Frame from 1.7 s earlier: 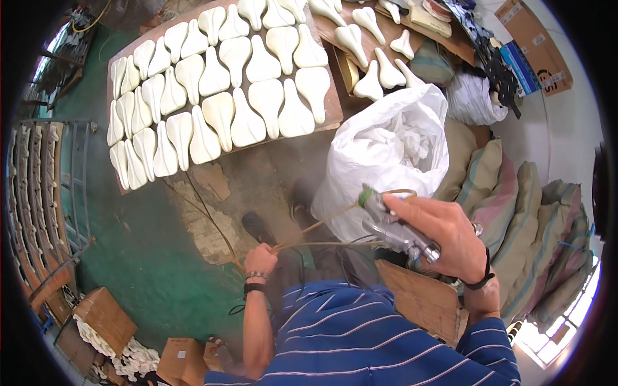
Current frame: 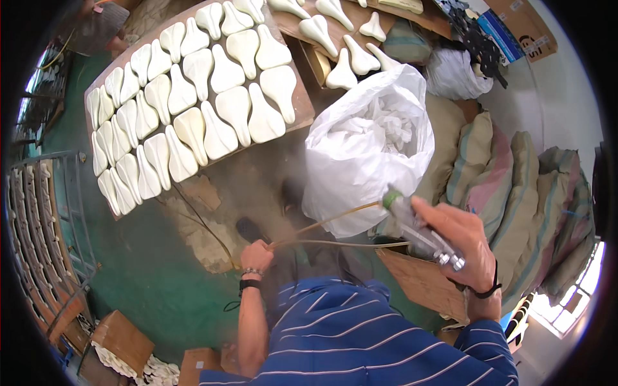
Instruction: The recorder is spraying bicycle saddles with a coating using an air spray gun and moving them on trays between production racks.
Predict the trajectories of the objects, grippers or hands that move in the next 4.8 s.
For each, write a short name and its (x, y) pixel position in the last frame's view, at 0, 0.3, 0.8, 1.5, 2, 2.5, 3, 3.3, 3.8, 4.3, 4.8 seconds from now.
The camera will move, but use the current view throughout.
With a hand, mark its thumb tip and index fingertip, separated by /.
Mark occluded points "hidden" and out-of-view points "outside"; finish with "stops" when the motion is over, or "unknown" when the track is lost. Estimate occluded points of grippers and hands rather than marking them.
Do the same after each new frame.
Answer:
metal air spray gun with green collar: (419, 230) (420, 217) (438, 215) (407, 169) (372, 152) (372, 152) (372, 152) (372, 152) (372, 152) (372, 152) hidden
pair of yellowish spray hoses: (319, 232) (320, 226) (329, 229) (325, 235) (295, 227) (341, 211) (349, 210) (354, 172) (354, 172) (354, 172) hidden
left hand: (272, 247)/(264, 249) (272, 245)/(264, 248) (276, 246)/(269, 249) (263, 248)/(256, 249) (260, 251)/(252, 245) (259, 244)/(244, 223) (229, 264)/(222, 258) (220, 245)/(215, 239) (231, 253)/(225, 248) (232, 244)/(226, 239) (227, 227)/(225, 225)
right hand: (431, 250)/(416, 204) (437, 228)/(420, 180) (446, 232)/(441, 181) (413, 192)/(419, 191) (322, 219)/(325, 196) (294, 217)/(303, 214) (315, 220)/(319, 223) (297, 160)/(299, 165) (312, 112)/(319, 103) (305, 118)/(312, 111) (299, 107)/(305, 119)

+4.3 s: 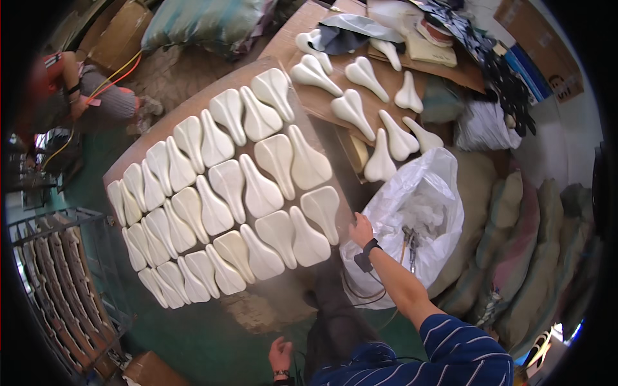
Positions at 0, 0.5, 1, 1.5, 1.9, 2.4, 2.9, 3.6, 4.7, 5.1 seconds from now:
brown tray loaded with white saddles: (227, 188) (214, 205) (215, 216) (148, 256) (139, 253) (146, 241) (143, 259) (155, 277) (137, 238) (120, 233)
left hand: (289, 345)/(282, 339) (284, 334)/(280, 328) (221, 304)/(224, 298) (192, 321)/(192, 314) (175, 328)/(173, 322) (168, 326)/(169, 319) (160, 322)/(163, 318) (151, 329)/(156, 327) (121, 302)/(123, 299) (114, 299)/(114, 294)
right hand: (351, 225)/(356, 213) (345, 217)/(350, 224) (352, 244)/(352, 243) (312, 332)/(318, 325) (270, 305)/(282, 310) (265, 274)/(272, 282) (230, 353)/(236, 356) (227, 374)/(232, 377) (186, 311)/(191, 314) (178, 299)/(183, 301)

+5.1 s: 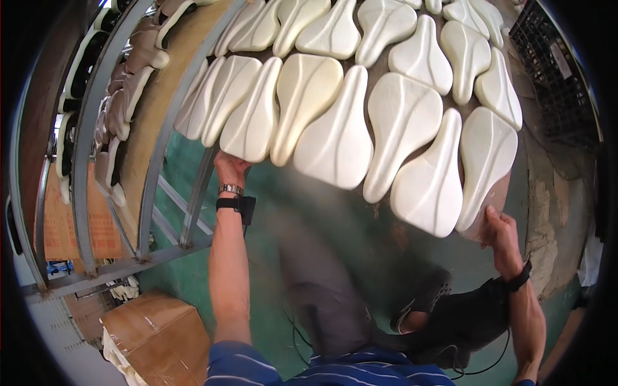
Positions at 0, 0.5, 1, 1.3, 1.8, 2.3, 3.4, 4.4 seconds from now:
brown tray loaded with white saddles: (343, 63) (296, 119) (264, 124) (211, 159) (209, 161) (216, 156) (223, 110) (212, 119)
left hand: (228, 141)/(238, 132) (239, 202)/(247, 197) (220, 238)/(221, 231) (194, 244)/(201, 244) (190, 242)/(194, 238) (187, 253)/(194, 250) (201, 165)/(217, 168) (214, 237)/(220, 246)
right hand: (492, 206)/(486, 223) (501, 218)/(488, 220) (438, 174)/(437, 185) (352, 177)/(367, 179) (342, 210)/(351, 218) (338, 209)/(351, 211) (253, 110)/(265, 110) unknown

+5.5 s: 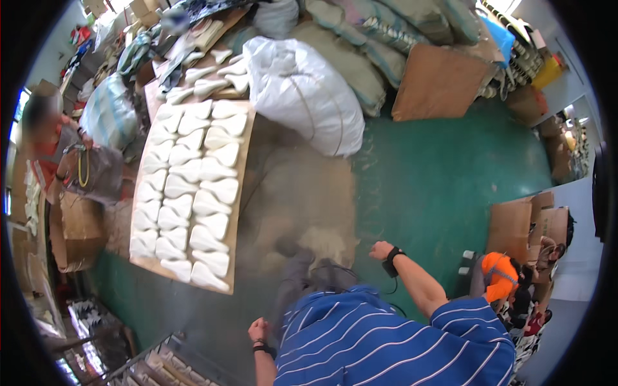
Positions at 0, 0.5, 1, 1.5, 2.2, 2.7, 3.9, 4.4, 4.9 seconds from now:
metal air spray gun with green collar: hidden (294, 61) (294, 69) (287, 58) (214, 204) (116, 238) (211, 345) (207, 344) (198, 340)
pair of yellowish spray hoses: hidden (306, 105) (306, 105) (303, 99) (222, 217) (216, 302) (283, 317) (279, 313) (274, 307)
left hand: (258, 319)/(260, 318) (242, 271)/(245, 271) (311, 312)/(313, 319) (328, 307)/(333, 311) (255, 254)/(229, 246) (288, 275)/(281, 273) (312, 329)/(316, 335) (313, 325)/(316, 331) (312, 323)/(314, 327)
right hand: (369, 255)/(372, 252) (340, 116)/(340, 118) (309, 83)/(311, 84) (300, 69)/(305, 71) (263, 195)/(261, 187) (141, 289)/(122, 245) (243, 315)/(214, 317) (244, 312)/(216, 315) (237, 307)/(205, 310)

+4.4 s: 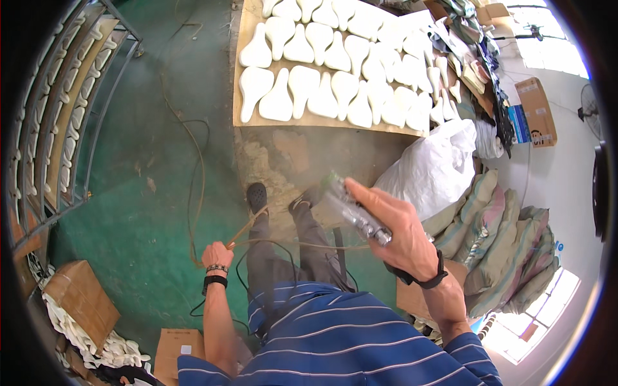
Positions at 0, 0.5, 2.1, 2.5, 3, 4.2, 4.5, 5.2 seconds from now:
metal air spray gun with green collar: (355, 209) (381, 200) (417, 229) (447, 197) (478, 161) (491, 175) (491, 196) (495, 200)
pair of yellowish spray hoses: (273, 222) (282, 215) (303, 214) (325, 200) (349, 190) (377, 192) (375, 200) (388, 201)
left hand: (231, 246)/(222, 250) (234, 244)/(226, 247) (245, 242)/(236, 244) (267, 237)/(256, 241) (289, 229)/(277, 234) (319, 225)/(307, 230) (314, 227)/(303, 232) (315, 236)/(309, 227)
right hand: (365, 229)/(350, 185) (380, 223)/(373, 174) (413, 246)/(406, 205) (432, 220)/(426, 184) (447, 193)/(451, 158) (465, 199)/(465, 170) (466, 217)/(467, 188) (465, 224)/(467, 196)

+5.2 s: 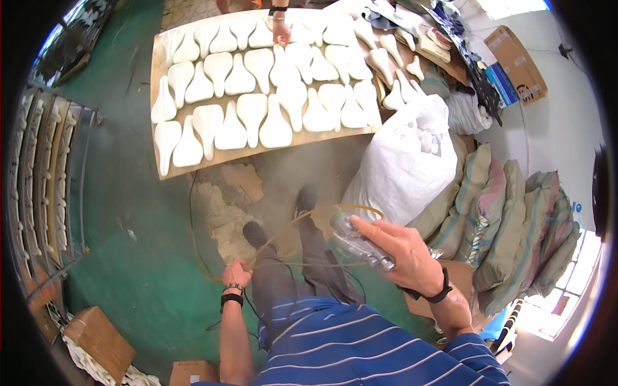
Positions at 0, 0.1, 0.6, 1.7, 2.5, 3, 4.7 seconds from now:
metal air spray gun with green collar: (360, 241) (357, 238) (382, 210) (380, 212) (374, 215) (370, 214) (473, 239)
pair of yellowish spray hoses: (295, 230) (309, 205) (367, 172) (367, 174) (360, 176) (358, 174) (336, 272)
white foam bicycle saddle: (275, 125) (275, 125) (271, 123) (263, 128) (269, 128) (272, 128) (256, 170)
left hand: (245, 274)/(239, 264) (250, 267)/(248, 253) (294, 141)/(284, 134) (291, 125)/(277, 123) (269, 117)/(256, 112) (272, 121)/(257, 115) (226, 284)/(220, 283)
right hand: (371, 260)/(355, 220) (372, 253)/(356, 216) (393, 223)/(382, 195) (390, 224)/(381, 199) (383, 227)/(375, 202) (379, 227)/(372, 202) (459, 267)/(463, 237)

